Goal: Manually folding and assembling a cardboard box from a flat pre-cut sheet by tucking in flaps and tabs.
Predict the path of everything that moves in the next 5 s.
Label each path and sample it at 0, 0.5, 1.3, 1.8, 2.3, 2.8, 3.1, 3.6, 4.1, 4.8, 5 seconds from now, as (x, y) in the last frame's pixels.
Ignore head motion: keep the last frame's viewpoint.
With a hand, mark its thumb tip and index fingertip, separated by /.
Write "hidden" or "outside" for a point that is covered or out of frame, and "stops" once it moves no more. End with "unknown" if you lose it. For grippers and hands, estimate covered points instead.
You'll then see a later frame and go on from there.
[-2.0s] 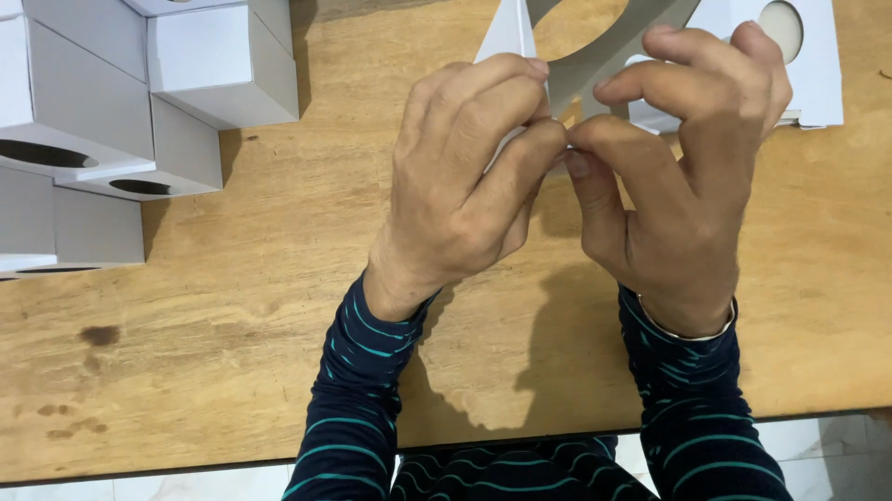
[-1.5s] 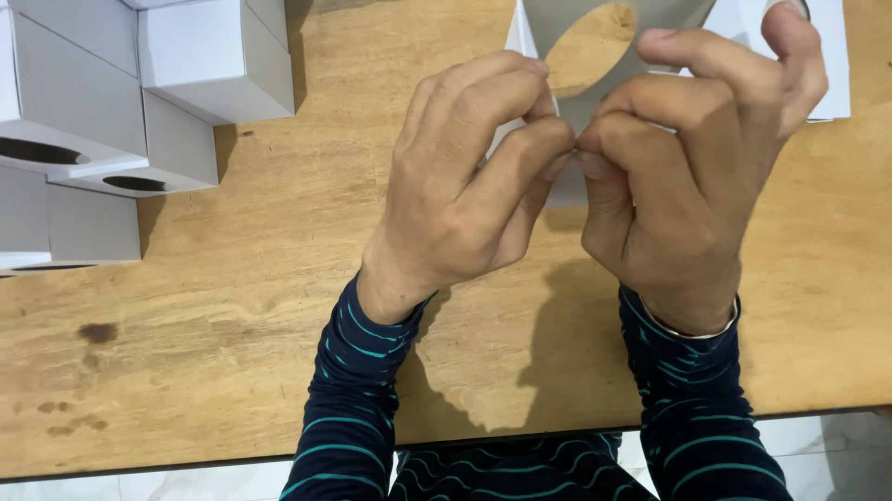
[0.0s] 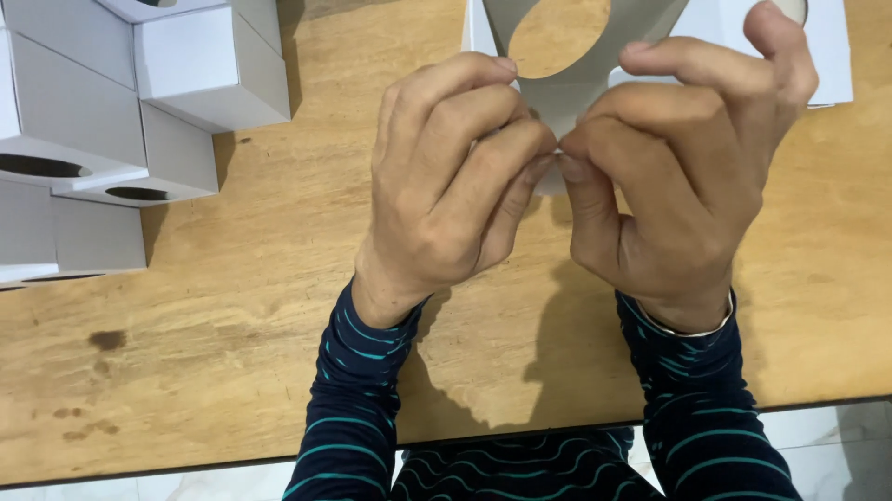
white cardboard box with oval window: (571, 77) (567, 83) (562, 94) (561, 94) (561, 98) (563, 101) (562, 97) (558, 96) (555, 97) (548, 100) (541, 101)
right hand: (581, 138)/(577, 144) (580, 141)/(582, 137) (584, 145)/(582, 149) (580, 147)/(579, 148) (584, 142)/(583, 149) (584, 145)/(578, 149) (586, 143)/(583, 146) (588, 143)/(580, 148) (582, 146)/(591, 143) (584, 152)/(589, 122) (577, 151)/(591, 109)

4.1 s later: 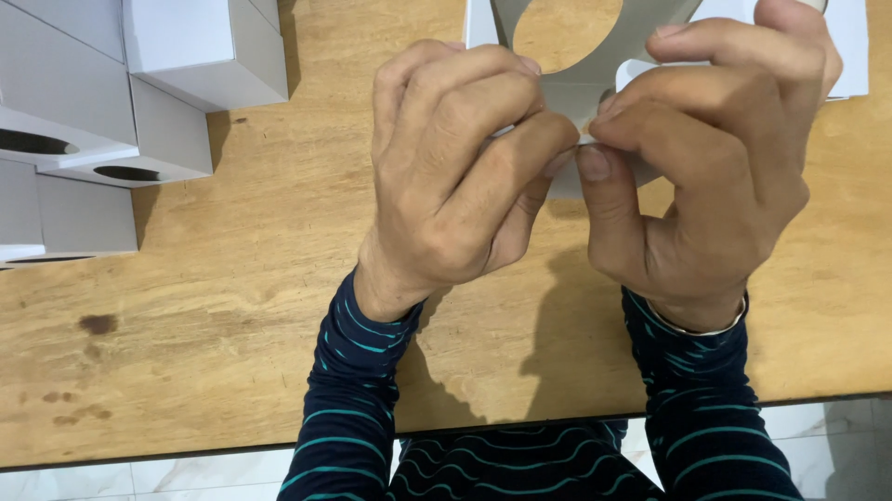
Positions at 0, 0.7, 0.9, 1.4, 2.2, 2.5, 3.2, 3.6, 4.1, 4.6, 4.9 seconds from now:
left hand: (546, 122)/(562, 132) (549, 121)/(562, 128) (544, 123)/(557, 130) (547, 112)/(565, 121) (554, 117)/(568, 122) (551, 119)/(568, 129) (548, 126)/(569, 135) (545, 115)/(562, 126) (543, 108)/(564, 122) stops
right hand: (604, 131)/(613, 128) (607, 137)/(614, 105) (599, 135)/(619, 90) (602, 128)/(601, 134) (606, 131)/(608, 129) (611, 138)/(615, 133) (614, 140)/(616, 137) (605, 139)/(612, 132) (608, 129)/(603, 131) (609, 122)/(608, 121) (605, 127)/(606, 127)

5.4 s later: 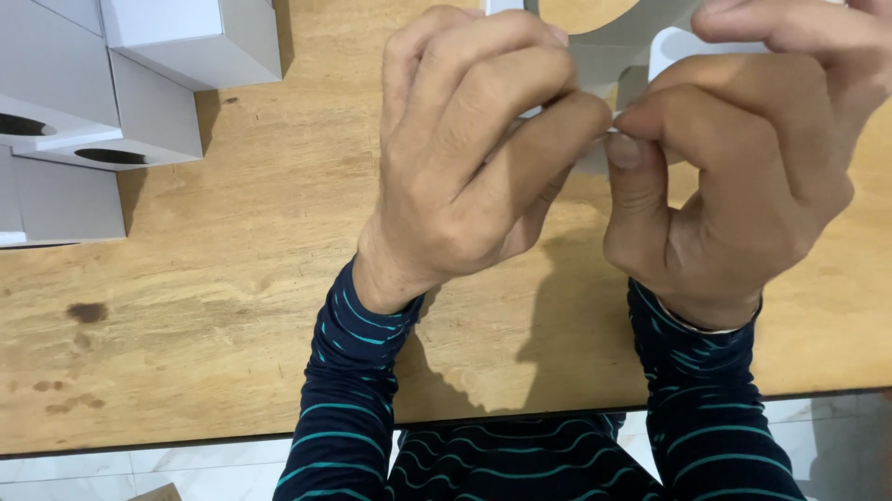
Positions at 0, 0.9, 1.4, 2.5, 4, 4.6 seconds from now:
white cardboard box with oval window: (608, 58) (592, 53) (589, 55) (603, 64) (598, 72) (588, 74)
left hand: (577, 97)/(595, 107) (548, 91)/(579, 105) (561, 90)/(584, 107) (566, 106)/(593, 113) (560, 99)/(590, 113) (554, 106)/(587, 113)
right hand: (642, 123)/(635, 124) (639, 117)/(643, 97) (631, 118)/(639, 110) (636, 130)/(635, 119) (630, 130)/(638, 121) (625, 136)/(639, 116)

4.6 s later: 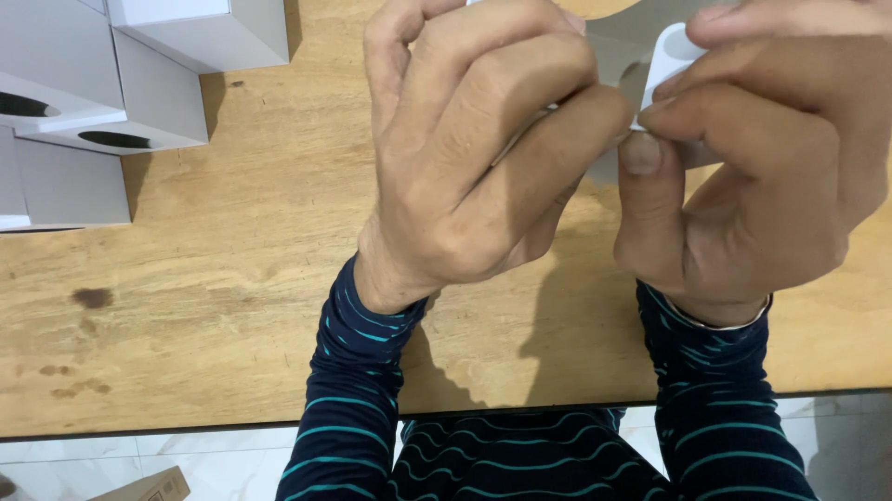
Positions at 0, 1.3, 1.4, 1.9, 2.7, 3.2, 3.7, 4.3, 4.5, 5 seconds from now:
white cardboard box with oval window: (619, 56) (627, 51) (631, 50) (627, 46) (604, 28) (594, 33) (588, 30) (567, 25) (564, 25) (574, 28)
left hand: (583, 90)/(616, 98) (590, 77)/(620, 93) (586, 73)/(620, 90) (584, 70)/(616, 89) (569, 54)/(595, 86) (576, 46)/(598, 89) (582, 39)/(599, 82) (569, 42)/(587, 83) (560, 34)/(588, 80) (589, 60)/(603, 102)
right hand: (655, 123)/(669, 102) (672, 111)/(677, 95) (671, 115)/(672, 101) (683, 113)/(675, 89) (664, 87)/(672, 74) (648, 84)/(651, 84) (646, 81)/(647, 82) (644, 78)/(647, 56) (654, 70)/(649, 65) (661, 105)/(657, 96)

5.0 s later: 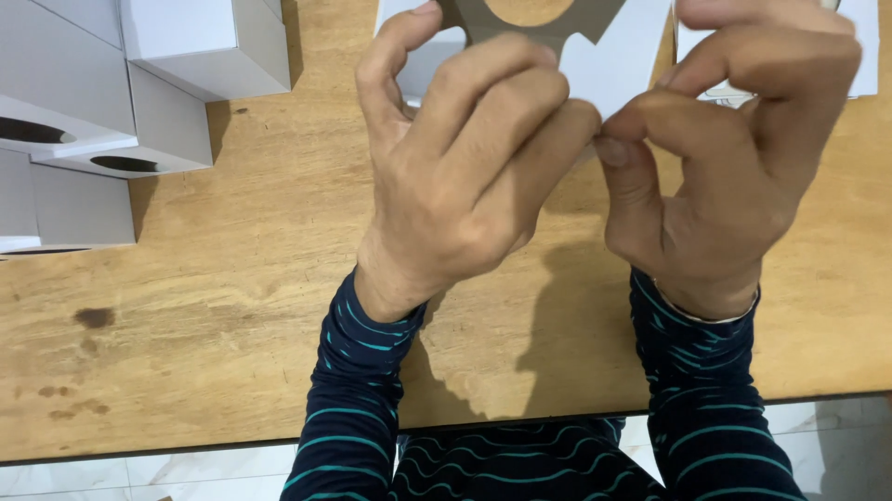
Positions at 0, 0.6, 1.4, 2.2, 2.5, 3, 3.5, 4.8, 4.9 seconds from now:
white cardboard box with oval window: (546, 58) (579, 75) (604, 80) (604, 86) (572, 91) (554, 83) (604, 86) (552, 120) (576, 95)
left hand: (559, 85)/(575, 121) (544, 97)/(535, 94) (550, 110)/(532, 133) (557, 119)/(559, 142) (468, 124)/(480, 128) (555, 87)/(543, 124) (582, 137)/(485, 11) (467, 176)/outside (485, 110)/outside
right hand: (623, 122)/(623, 115) (686, 98)/(691, 93) (675, 88)/(676, 84) (621, 148)/(605, 142) (746, 119)/(752, 109) (640, 132)/(624, 122) (758, 103)/(756, 95) (648, 77)/outside (651, 41)/outside

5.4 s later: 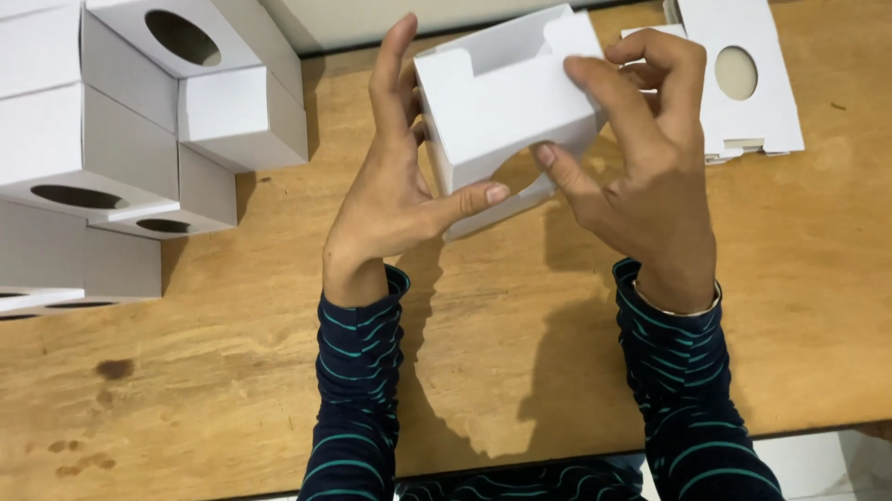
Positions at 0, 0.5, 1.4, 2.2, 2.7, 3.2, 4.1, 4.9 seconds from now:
white cardboard box with oval window: (509, 118) (513, 122) (527, 162) (544, 136) (546, 141) (552, 136) (548, 120) (533, 117)
left hand: (509, 183)/(402, 21) (499, 198)/(429, 45) (500, 161)/(482, 149) (512, 141)/(498, 151) (509, 149)/(495, 151) (520, 146)/(511, 147) (513, 142)/(507, 145) (504, 133)/(501, 141)
right hand: (543, 129)/(577, 62) (547, 152)/(545, 149) (543, 156)/(552, 166) (545, 143)/(547, 155) (541, 139)/(546, 160) (540, 142)/(544, 149) (549, 144)/(552, 148) (548, 138)/(548, 146)

